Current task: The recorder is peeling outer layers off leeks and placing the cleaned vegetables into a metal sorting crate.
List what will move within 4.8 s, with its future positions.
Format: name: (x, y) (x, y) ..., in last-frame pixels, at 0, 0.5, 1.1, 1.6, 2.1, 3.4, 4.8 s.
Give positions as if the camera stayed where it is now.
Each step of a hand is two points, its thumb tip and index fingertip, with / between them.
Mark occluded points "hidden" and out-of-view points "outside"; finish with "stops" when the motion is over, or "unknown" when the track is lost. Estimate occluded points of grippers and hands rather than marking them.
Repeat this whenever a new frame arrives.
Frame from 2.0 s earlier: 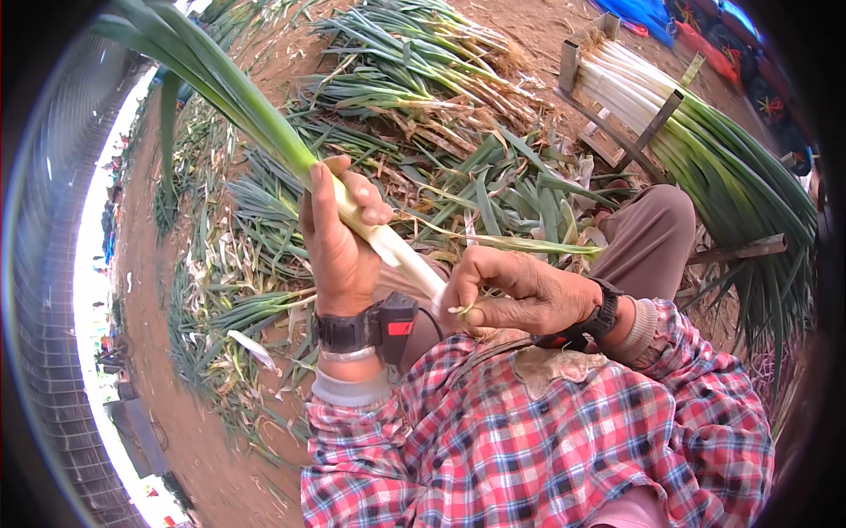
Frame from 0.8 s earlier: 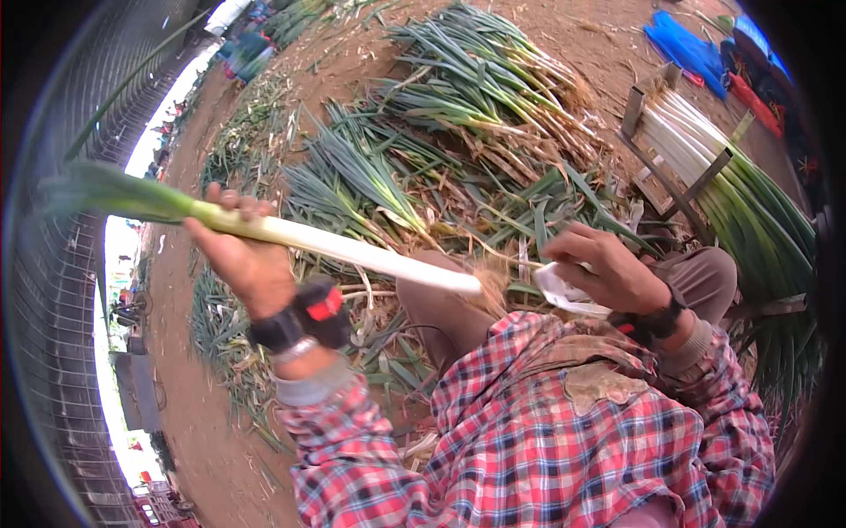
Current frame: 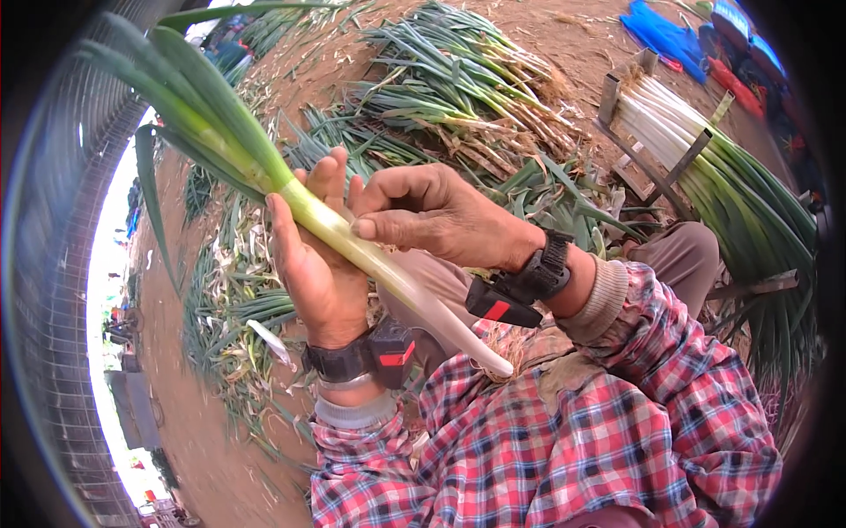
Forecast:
leek with long white stalk: (315, 215) (318, 216) (331, 223) (335, 227) (340, 212) (275, 244) (420, 31)
left hand: (264, 202)/(294, 174) (266, 207)/(292, 183) (301, 192)/(289, 175) (302, 200)/(290, 181) (295, 203)/(301, 171) (171, 229)/(201, 202) outside
right hand: (370, 232)/(353, 211) (588, 192)/(582, 178) (418, 302)/(425, 287) (427, 318)/(434, 299) (438, 304)/(443, 295) (557, 318)/(567, 310) (657, 86)/(652, 60)

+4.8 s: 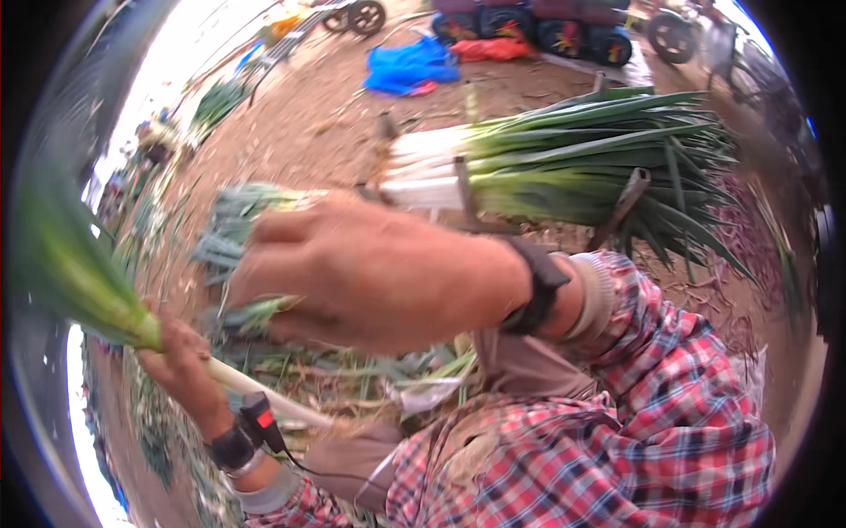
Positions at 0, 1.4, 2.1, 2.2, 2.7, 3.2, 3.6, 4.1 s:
leek with long white stalk: (178, 346) (490, 123) (485, 136) (486, 135) (476, 130) (472, 126) (480, 136) (483, 144)
left hand: (163, 308)/(166, 305) (472, 175)/(461, 160) (468, 168)/(463, 161) (468, 169)/(463, 161) (465, 172)/(459, 162) (454, 167)/(439, 161) (453, 175)/(435, 169) (454, 173)/(443, 158)
right hand: (290, 313)/(269, 296) (535, 136)/(519, 123) (520, 145)/(517, 139) (517, 144)/(516, 139) (518, 137)/(513, 130) (519, 134)/(508, 124) (513, 149)/(510, 141) (506, 176)/(508, 144)

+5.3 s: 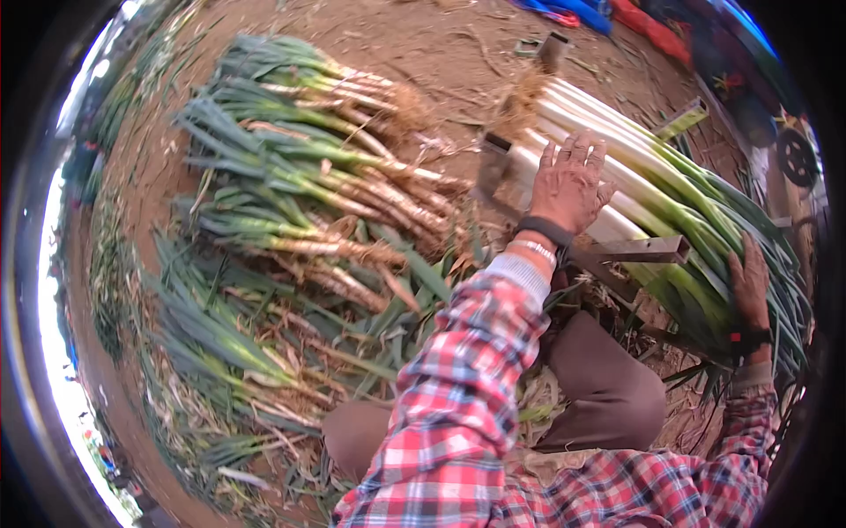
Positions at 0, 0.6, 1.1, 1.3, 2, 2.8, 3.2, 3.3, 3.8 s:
thick leek with broad leaves: hidden hidden (296, 270) (296, 270) (303, 268) (266, 339) (301, 477) (266, 511) outside
slender unpeeled leek: hidden (274, 291) (274, 291) (274, 291) (272, 299) (267, 318) hidden hidden hidden
long green leek leaf: hidden hidden hidden hidden hidden hidden hidden (157, 433) outside
left hand: (606, 183)/(593, 143) (365, 317)/(370, 314) (354, 331)/(362, 328) (347, 334)/(355, 332) (322, 313)/(326, 313) (285, 307)/(310, 293) (291, 435)/(303, 404) (256, 483)/(252, 450) outside/(290, 516)
right hand: (735, 255)/(744, 230) (362, 253)/(367, 231) (371, 312)/(374, 294) (363, 315)/(352, 295) (354, 281)/(356, 260) (389, 397)/(398, 381) (486, 475)/(479, 453) (434, 502)/(428, 477) outside/(433, 515)

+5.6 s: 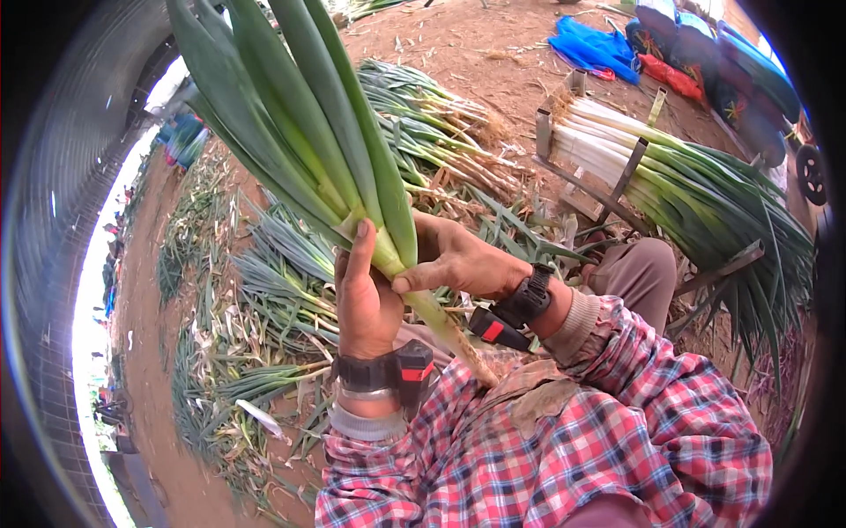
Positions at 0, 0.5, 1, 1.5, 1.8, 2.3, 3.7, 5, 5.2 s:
thick leek with broad leaves: (383, 251) (371, 263) (346, 275) (351, 266) (361, 273) (359, 284) (212, 328) (288, 330) (298, 343)
long green leek leaf: (374, 145) (354, 169) (457, 247) (468, 263) stops
left hand: (351, 223)/(382, 202) (349, 237)/(366, 218) (286, 267)/(317, 236) (314, 264)/(339, 236) (316, 275)/(342, 243) (306, 250)/(323, 228) (135, 322)/(158, 303) (188, 320)/(219, 266) (216, 327)/(243, 283)
right hand: (397, 294)/(375, 240) (393, 301)/(378, 273) (475, 288)/(470, 266) (386, 293)/(395, 281) (394, 301)/(401, 284) (427, 315)/(425, 314) (574, 320)/(573, 306) (366, 353)/(368, 336) (370, 360)/(377, 346)

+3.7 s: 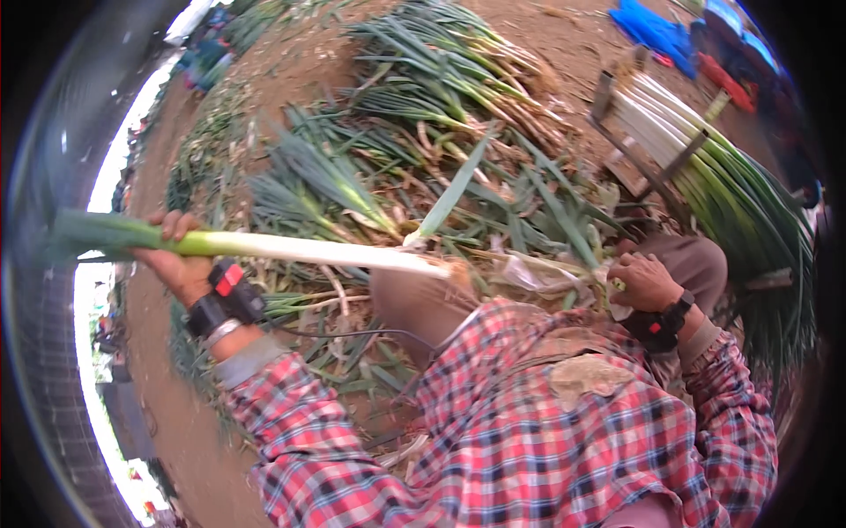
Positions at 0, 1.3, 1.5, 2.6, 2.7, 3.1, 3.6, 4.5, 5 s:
thick leek with broad leaves: (218, 243) (324, 241) (333, 260) (267, 229) (266, 229) (269, 206) (305, 250) (305, 201) (288, 227)
left hand: (130, 236)/(158, 213) (188, 219)/(244, 145) (225, 230)/(273, 172) (135, 221)/(165, 187) (147, 212)/(171, 172) (172, 185)/(220, 125) (155, 261)/(243, 105) (226, 142)/(252, 136) (213, 186)/(239, 189)
right hand: (610, 291)/(611, 276) (413, 284)/(417, 263) (416, 292)/(427, 276) (593, 288)/(590, 275) (576, 274)/(570, 253) (468, 308)/(442, 270) (468, 307)/(465, 282) (478, 300)/(476, 281) (473, 291)/(475, 275)

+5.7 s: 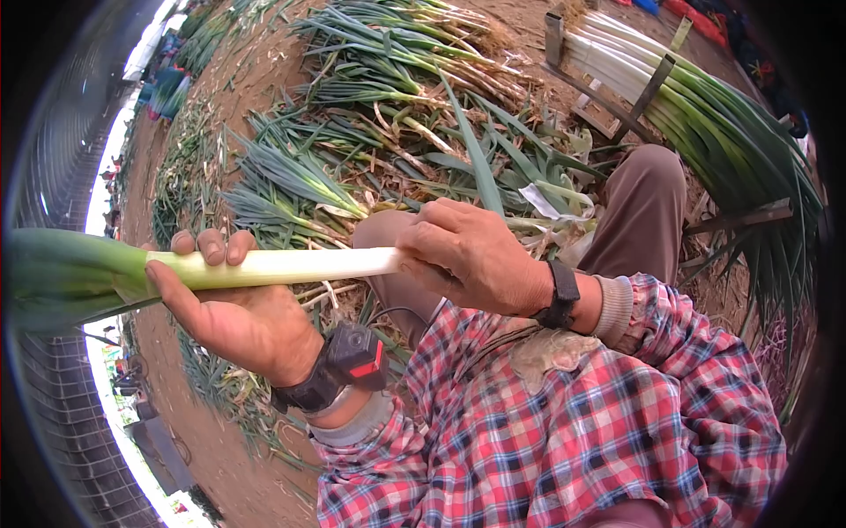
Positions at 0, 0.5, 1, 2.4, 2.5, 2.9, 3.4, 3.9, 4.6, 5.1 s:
thick leek with broad leaves: (211, 271) (214, 282) (225, 295) (240, 285) (240, 285) (249, 286) (262, 309) (262, 303) (262, 300) (266, 310)
left hand: (151, 272)/(166, 251) (153, 299)/(153, 231) (152, 317)/(166, 260) (169, 282)/(175, 265) (170, 280)/(174, 262) (166, 292)/(178, 247) (150, 341)/(160, 288) (155, 335)/(164, 284) (154, 325)/(164, 271) (144, 358)/(149, 296)
right hand: (414, 261)/(414, 245) (409, 256)/(413, 244) (405, 256)/(406, 240) (404, 254)/(406, 236) (401, 255)/(402, 239) (423, 221)/(415, 219) (532, 182)/(531, 174) (408, 260)/(407, 248) (400, 247)/(398, 234) (475, 208)/(474, 205)

